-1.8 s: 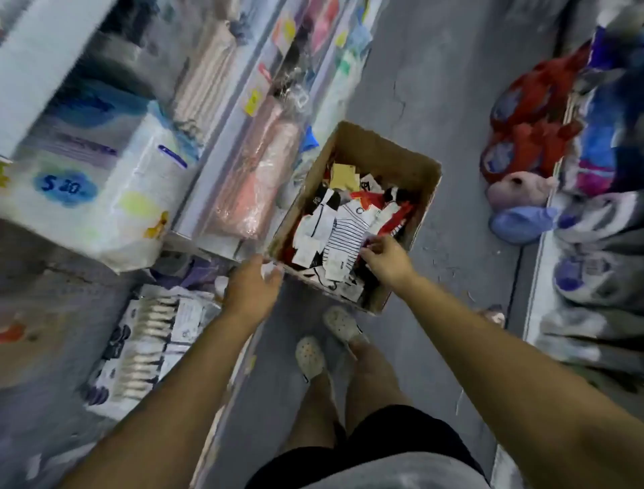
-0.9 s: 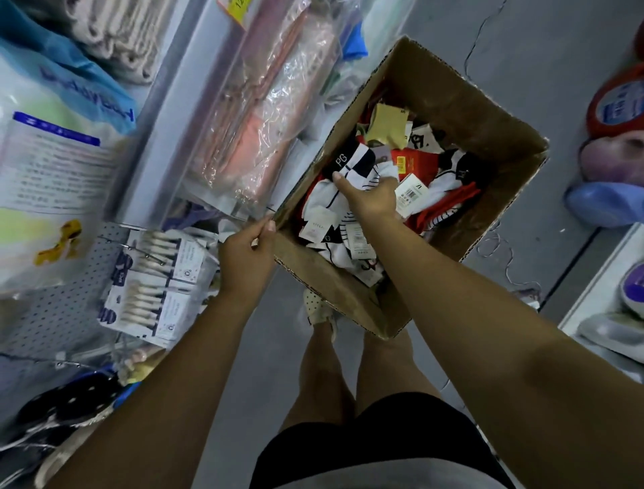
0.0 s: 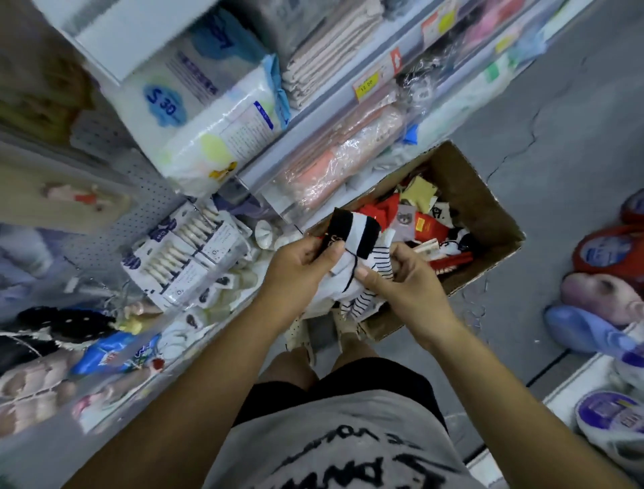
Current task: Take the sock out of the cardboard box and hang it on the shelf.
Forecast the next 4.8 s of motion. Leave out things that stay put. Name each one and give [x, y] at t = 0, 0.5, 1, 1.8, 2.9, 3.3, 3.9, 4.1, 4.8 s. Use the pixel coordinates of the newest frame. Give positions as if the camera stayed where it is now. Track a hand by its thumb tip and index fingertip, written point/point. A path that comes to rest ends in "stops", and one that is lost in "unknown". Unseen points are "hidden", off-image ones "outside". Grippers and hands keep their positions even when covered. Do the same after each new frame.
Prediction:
white sock with thin black stripes: [370, 277] [235, 343] [18, 474] outside outside outside outside outside hidden
white sock with black PG cuff: [340, 257] [169, 338] outside outside outside outside outside outside hidden
left hand: [340, 240]/[340, 251] [132, 338]/[158, 339] outside/[8, 425] outside outside outside outside outside unknown
right hand: [360, 273]/[363, 256] [232, 312]/[235, 310] outside/[31, 463] outside outside outside outside outside unknown

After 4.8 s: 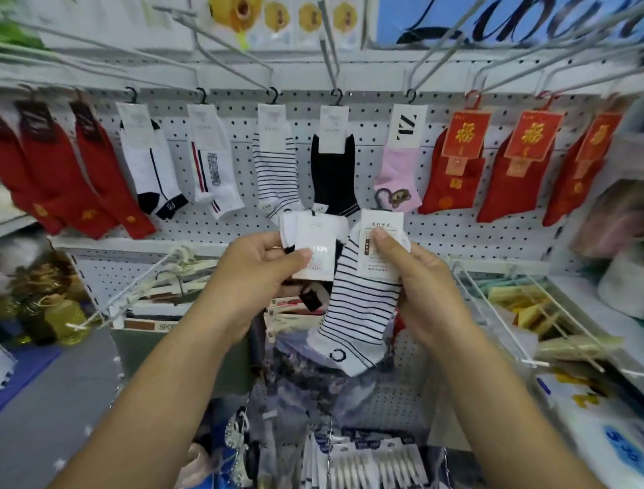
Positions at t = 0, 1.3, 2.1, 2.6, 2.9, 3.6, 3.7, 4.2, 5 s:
white sock with thin black stripes: [362, 297] [272, 182] [271, 164] [271, 164] [271, 164] [271, 164] [271, 164] [271, 164] hidden
white sock with black PG cuff: [312, 250] [214, 173] [219, 207] [162, 194] [153, 165] [151, 164] [152, 167] [152, 167] hidden
left hand: [307, 255]/[311, 242] [193, 154]/[176, 137] [179, 156]/[185, 150] [62, 112]/[56, 105] [57, 86]/[60, 83] [56, 107]/[53, 91] [57, 127]/[54, 105] [175, 341]/[185, 305] outside
right hand: [375, 237]/[363, 243] [263, 124]/[284, 122] [205, 153]/[215, 151] [137, 143]/[135, 131] [124, 111]/[120, 96] [134, 126]/[151, 110] [138, 135]/[155, 121] [232, 342]/[248, 310] outside

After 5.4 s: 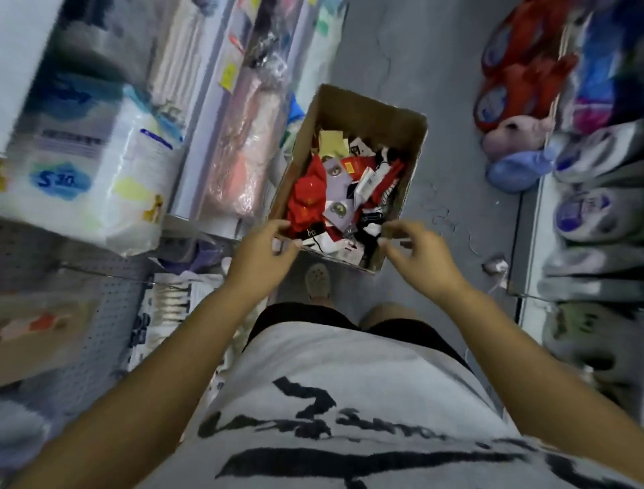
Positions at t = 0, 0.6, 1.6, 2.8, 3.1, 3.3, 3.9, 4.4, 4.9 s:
lilac bear sock: [340, 213] [340, 213] [298, 220] [289, 199] [271, 226] [213, 288] outside hidden hidden
lilac bear sock: [336, 177] [336, 177] [336, 188] [341, 189] [323, 236] [292, 287] outside hidden hidden
left hand: [298, 241]/[290, 225] [292, 198]/[289, 193] [287, 189]/[287, 214] [302, 195]/[296, 189] [294, 231]/[281, 219] [214, 294]/[213, 287] unknown
right hand: [381, 243]/[384, 231] [355, 193]/[360, 186] [334, 175]/[347, 171] [367, 180]/[372, 187] [323, 225]/[317, 193] [266, 289]/[271, 279] outside unknown

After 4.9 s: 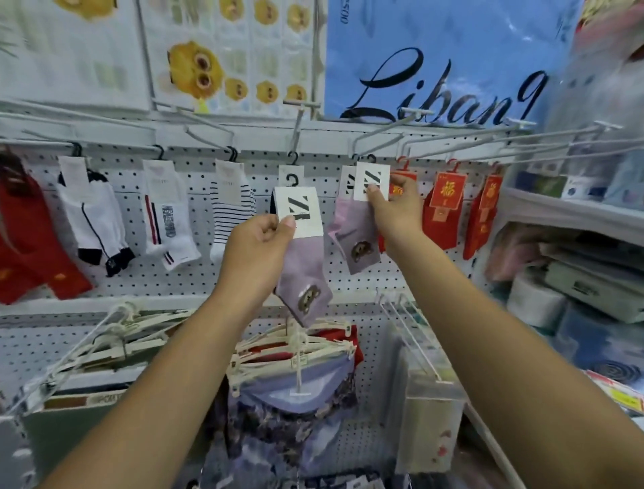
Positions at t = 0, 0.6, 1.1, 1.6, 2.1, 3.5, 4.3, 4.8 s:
lilac bear sock: [302, 257] [327, 246] [352, 237] [364, 211] [356, 216] hidden hidden hidden
lilac bear sock: [362, 217] [359, 217] [341, 213] [341, 213] [341, 213] hidden hidden hidden
left hand: [291, 217]/[300, 235] [322, 209]/[326, 220] [354, 205]/[356, 214] [322, 160]/[289, 142] [311, 172]/[296, 147] outside outside outside
right hand: [370, 185]/[383, 178] [359, 186]/[371, 186] [373, 189]/[372, 182] [373, 170]/[379, 152] [363, 177]/[371, 160] outside outside outside

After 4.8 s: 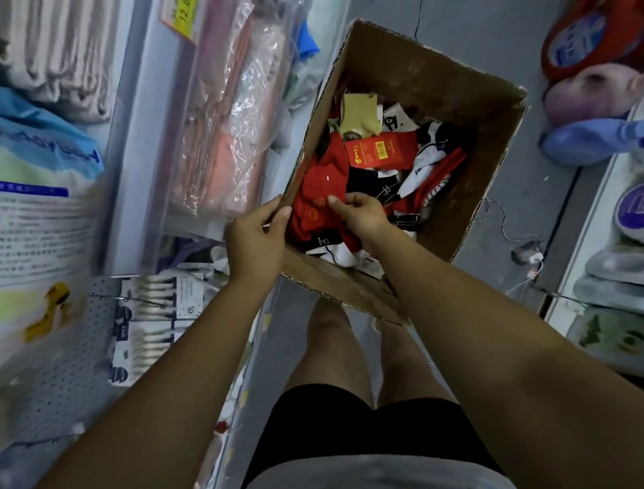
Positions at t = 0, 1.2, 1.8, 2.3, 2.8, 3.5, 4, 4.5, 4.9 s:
red sock with brown label: [327, 210] [319, 230] [322, 250] [390, 298] [374, 409] outside outside outside outside
black sock with white label: [370, 186] [365, 187] [394, 225] [466, 322] [471, 451] outside outside outside hidden
left hand: [287, 209]/[279, 194] [311, 221]/[305, 229] [309, 234]/[310, 237] [449, 284]/[424, 265] [446, 444]/[405, 391] outside outside outside unknown
right hand: [330, 199]/[334, 205] [354, 192]/[366, 173] [391, 218]/[397, 223] [473, 366]/[487, 344] [518, 410]/[491, 379] outside outside outside unknown

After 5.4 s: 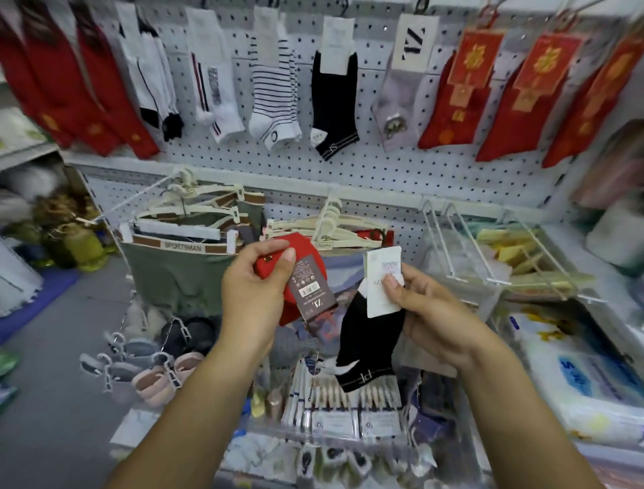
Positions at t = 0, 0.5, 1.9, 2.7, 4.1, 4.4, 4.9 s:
red sock with brown label: [295, 277] [298, 268] [200, 121] [171, 123] [10, 64] [12, 73] outside
black sock with white label: [370, 325] [345, 295] [350, 107] stops
left hand: [291, 252]/[284, 240] [286, 239]/[282, 223] [226, 48]/[236, 66] [170, 66]/[195, 83] outside outside outside
right hand: [381, 279]/[362, 268] [343, 250]/[334, 248] [329, 29]/[332, 41] [179, 55]/[197, 89] [18, 3]/[24, 15] [31, 21]/[54, 41] [17, 67]/[38, 59]

